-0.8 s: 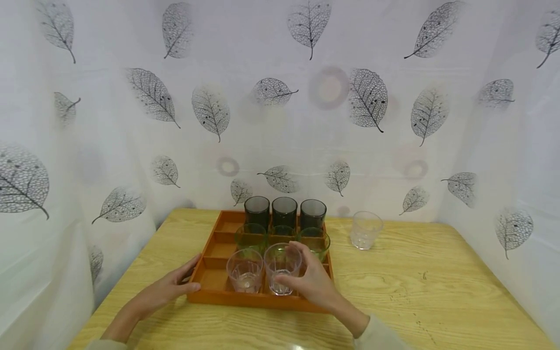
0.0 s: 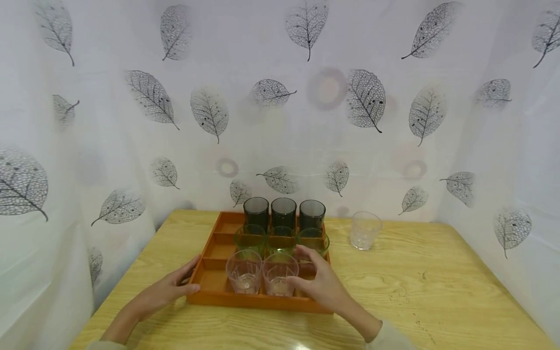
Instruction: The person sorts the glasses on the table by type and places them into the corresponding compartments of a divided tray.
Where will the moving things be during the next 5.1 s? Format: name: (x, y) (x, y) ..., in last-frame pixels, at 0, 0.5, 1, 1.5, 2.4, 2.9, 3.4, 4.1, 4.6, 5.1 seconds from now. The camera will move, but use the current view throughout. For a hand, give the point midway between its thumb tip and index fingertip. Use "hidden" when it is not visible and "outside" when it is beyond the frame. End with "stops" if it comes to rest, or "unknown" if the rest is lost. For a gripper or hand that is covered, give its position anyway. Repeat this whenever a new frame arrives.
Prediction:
right hand: (291, 262) (308, 264) (331, 263) (353, 261) (386, 252) (385, 241) (378, 234) (370, 223) (370, 223) (375, 229)

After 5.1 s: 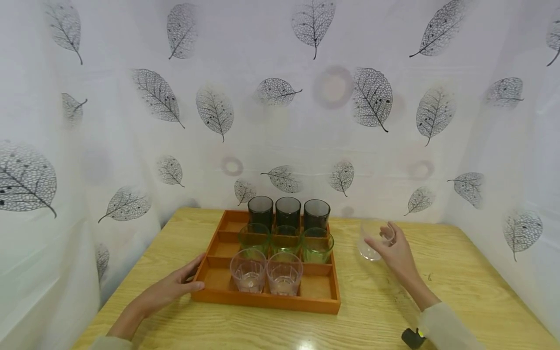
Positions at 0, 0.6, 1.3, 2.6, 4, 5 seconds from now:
clear glass tumbler: (374, 239) (382, 254) (383, 272) (345, 281) (322, 272) (320, 278)
right hand: (380, 230) (386, 243) (385, 262) (346, 270) (322, 264) (327, 269)

